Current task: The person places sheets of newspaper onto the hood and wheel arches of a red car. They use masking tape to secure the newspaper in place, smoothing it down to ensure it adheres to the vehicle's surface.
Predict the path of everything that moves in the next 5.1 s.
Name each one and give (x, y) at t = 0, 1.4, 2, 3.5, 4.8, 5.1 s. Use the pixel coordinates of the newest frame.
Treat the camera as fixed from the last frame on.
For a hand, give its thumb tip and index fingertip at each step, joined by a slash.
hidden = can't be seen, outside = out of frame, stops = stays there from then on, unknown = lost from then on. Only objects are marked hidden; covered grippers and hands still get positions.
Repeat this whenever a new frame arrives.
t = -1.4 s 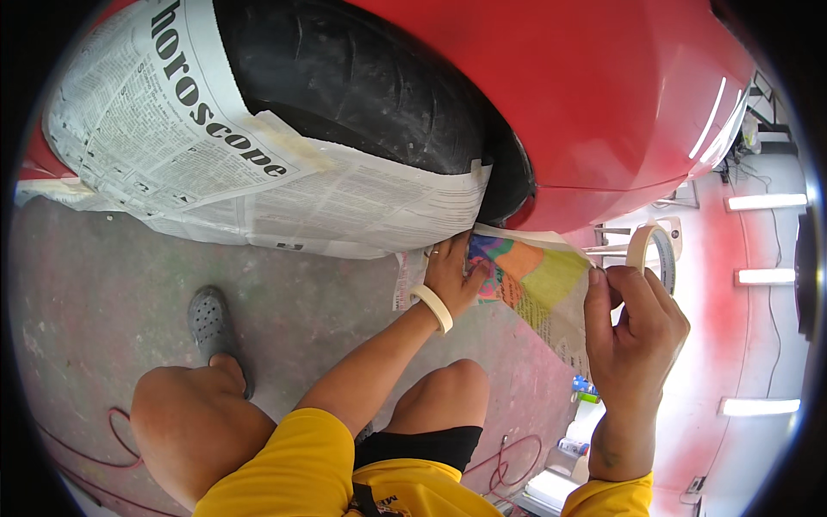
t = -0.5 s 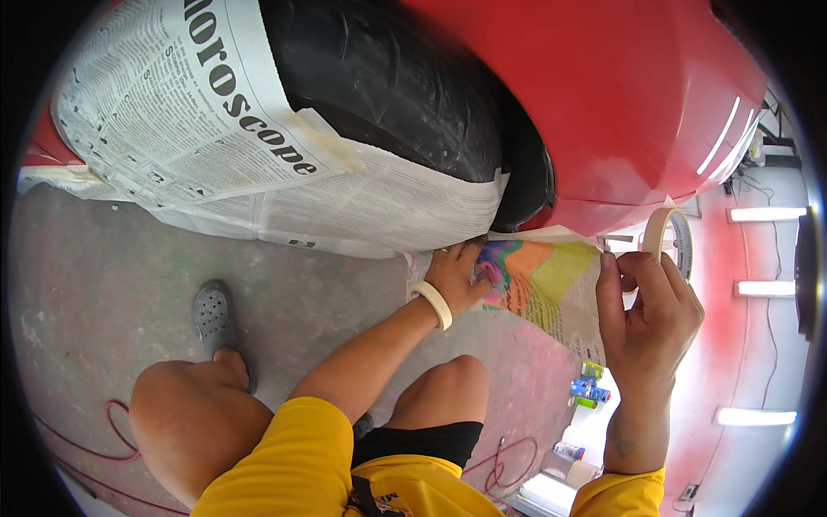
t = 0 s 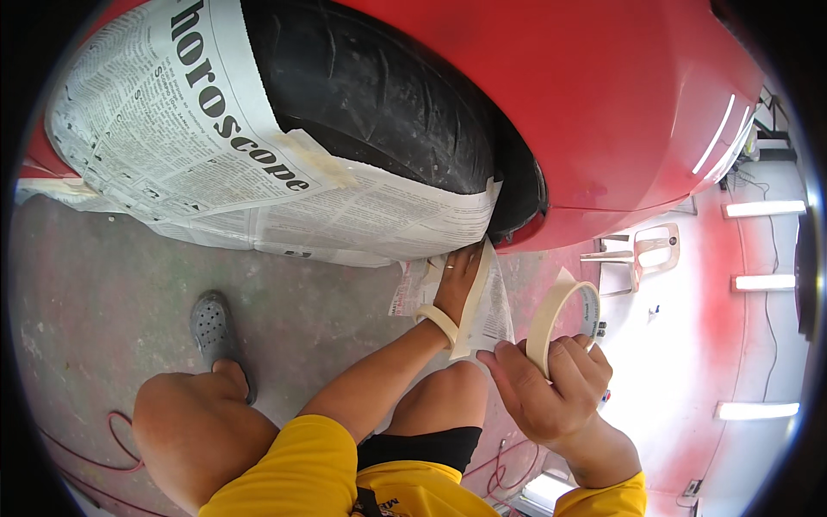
masking tape roll: (563, 321) (505, 302) (517, 277) (515, 271) (533, 296) (531, 297)
newspaper sheet with colorful pictures: (485, 304) (429, 267) (445, 239) (471, 236) (481, 222) (479, 227)
left hand: (489, 283)/(484, 243) (450, 297)/(447, 273) (442, 256)/(469, 241) (480, 275)/(479, 238) (479, 246)/(498, 232) (467, 245)/(501, 239)
right hand: (503, 356)/(516, 349) (452, 338)/(451, 309) (474, 280)/(489, 249) (466, 277)/(499, 228) (463, 313)/(470, 275) (464, 315)/(469, 276)

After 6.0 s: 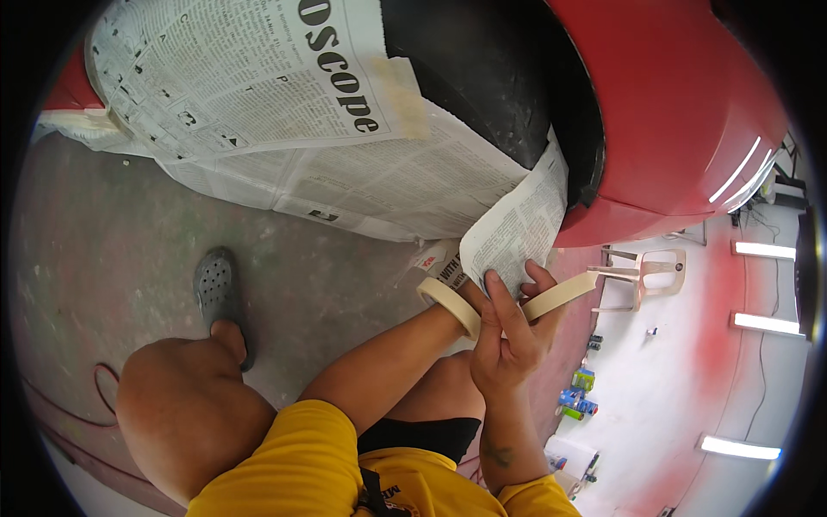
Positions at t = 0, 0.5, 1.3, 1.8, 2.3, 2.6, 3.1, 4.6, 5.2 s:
masking tape roll: (560, 295) (566, 318) (573, 306) (578, 302) (549, 289) (588, 326) (465, 263) (465, 296) (439, 244)
newspaper sheet with colorful pictures: (519, 226) (541, 237) (562, 237) (560, 250) (553, 243) (554, 272) (419, 212) (480, 208) (466, 143)
left hand: (535, 265)/(548, 242) (549, 265)/(557, 237) (566, 242)/(582, 215) (555, 217)/(582, 195) (557, 212)/(573, 170) (515, 165)/(543, 115) (629, 409)/(648, 329) (478, 217)/(506, 216) (456, 240)/(480, 216)
right hand: (493, 301)/(490, 277) (505, 324)/(509, 305) (540, 330)/(534, 312) (518, 327)/(522, 311) (487, 314)/(498, 299) (538, 331)/(551, 314) (424, 262)/(468, 240) (463, 269)/(468, 261) (447, 224)/(446, 206)

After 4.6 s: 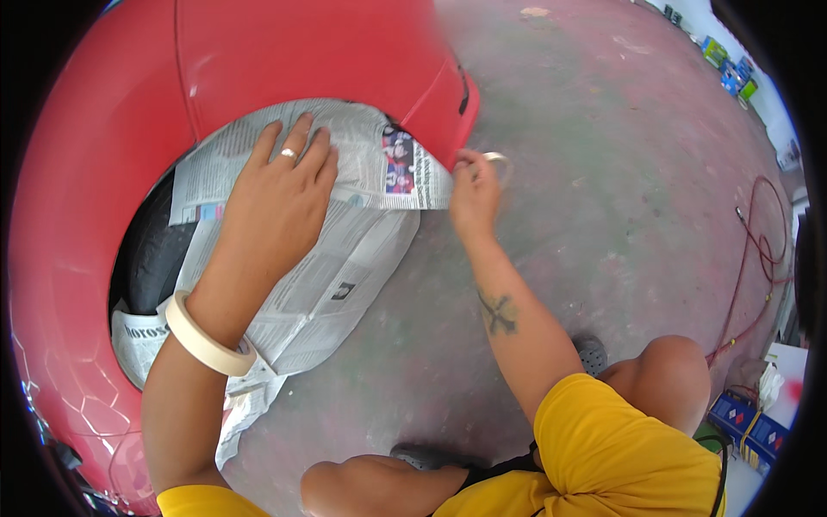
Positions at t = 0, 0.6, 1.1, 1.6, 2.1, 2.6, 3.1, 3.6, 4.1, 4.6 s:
masking tape roll: (496, 168) (423, 183) (428, 201) (424, 201) (426, 202) (425, 201) (427, 199) (386, 157) (393, 157) (394, 156)
newspaper sheet with colorful pictures: (346, 158) (277, 177) (266, 171) (305, 158) (270, 149) (319, 144) (306, 151) (295, 147) (271, 163) (272, 164)
left hand: (314, 190)/(324, 152) (383, 186)/(370, 149) (352, 186)/(366, 166) (309, 207)/(326, 176) (381, 187)/(345, 169) (329, 171)/(317, 163) (302, 163)/(288, 168) (301, 171)/(278, 173) (303, 218)/(293, 211) (315, 191)/(311, 189)
right hand: (457, 164)/(452, 154) (389, 177)/(385, 167) (382, 197)/(395, 178) (359, 221)/(397, 174) (356, 211)/(399, 171) (356, 213)/(399, 171) (358, 211)/(402, 170) (328, 188)/(343, 150) (337, 176)/(348, 147) (307, 191)/(350, 144)

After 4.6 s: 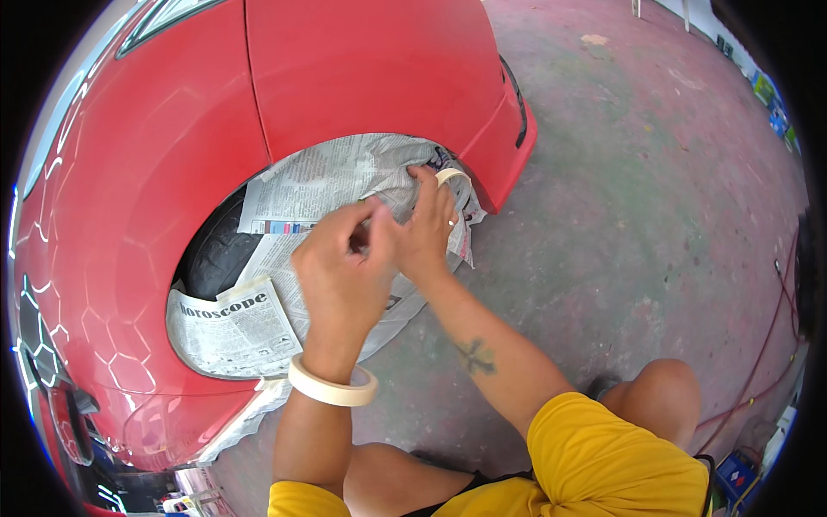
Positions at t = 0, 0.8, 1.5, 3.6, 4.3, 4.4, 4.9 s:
masking tape roll: (454, 185) (434, 193) (453, 204) (505, 236) (455, 184) (466, 168) (483, 174)
left hand: (377, 214)/(374, 211) (391, 209)/(385, 184) (381, 195)/(377, 194) (358, 267)/(363, 224) (447, 218)/(437, 170) (456, 205)/(444, 156) (480, 191)/(465, 156)
right hand: (369, 207)/(414, 168) (446, 229)/(432, 212) (466, 177)/(486, 150) (468, 222)/(500, 221) (456, 221)/(486, 119) (461, 203)/(497, 99) (482, 200)/(497, 113)

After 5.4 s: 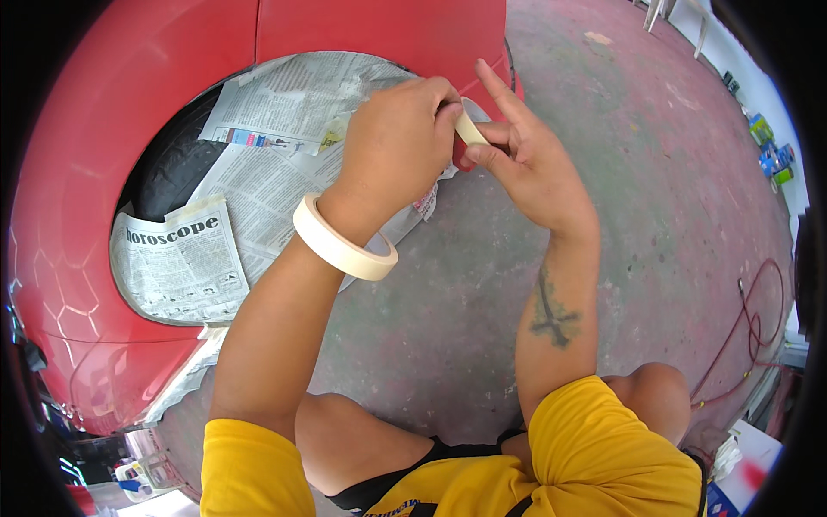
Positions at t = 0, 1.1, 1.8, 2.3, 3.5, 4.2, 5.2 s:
masking tape roll: (472, 127) (446, 199) (447, 206) (445, 256) hidden (433, 257) (498, 213)
left hand: (460, 113)/(447, 102) (390, 186)/(384, 181) (380, 179)/(367, 168) (412, 252)/(405, 244) (423, 268)/(418, 258) (416, 254)/(405, 256) (414, 223)/(408, 223)
right hand: (472, 148)/(483, 70) (397, 194)/(397, 198) (390, 194)/(406, 208) (433, 261)/(453, 233) (413, 273)/(429, 227) (426, 265)/(425, 238) (466, 199)/(467, 201)

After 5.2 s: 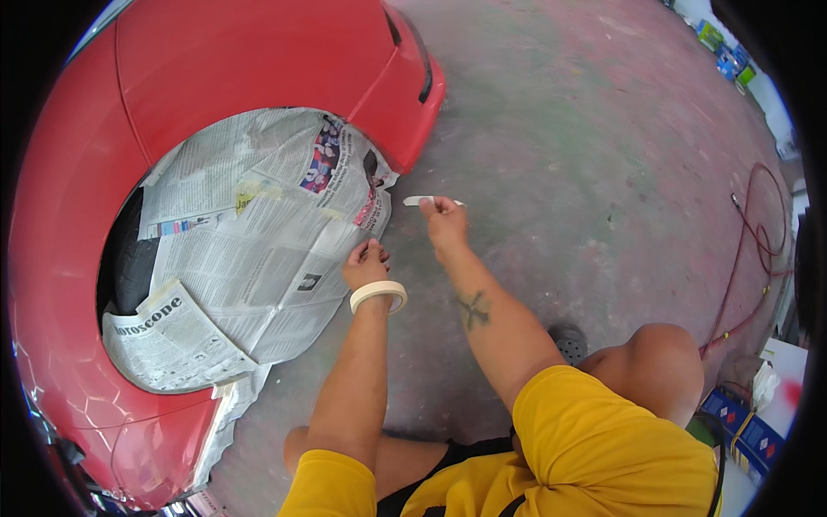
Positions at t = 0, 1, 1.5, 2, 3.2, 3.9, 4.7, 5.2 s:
masking tape roll: (455, 204) (405, 253) hidden hidden (409, 297) (302, 250) (377, 330) (373, 252)
left hand: (375, 239)/(371, 240) (357, 229)/(363, 229) (360, 236)/(365, 233) (365, 233)/(363, 244) (341, 305)/(347, 311) (328, 293)/(267, 251) (357, 344)/(344, 331) (322, 298)/(318, 311)
right hand: (417, 201)/(421, 202) (384, 229)/(388, 228) (369, 231)/(371, 230) (364, 228)/(369, 230) (386, 271)/(402, 248) (343, 291)/(302, 277) (402, 366)/(389, 359) (346, 245)/(345, 222)

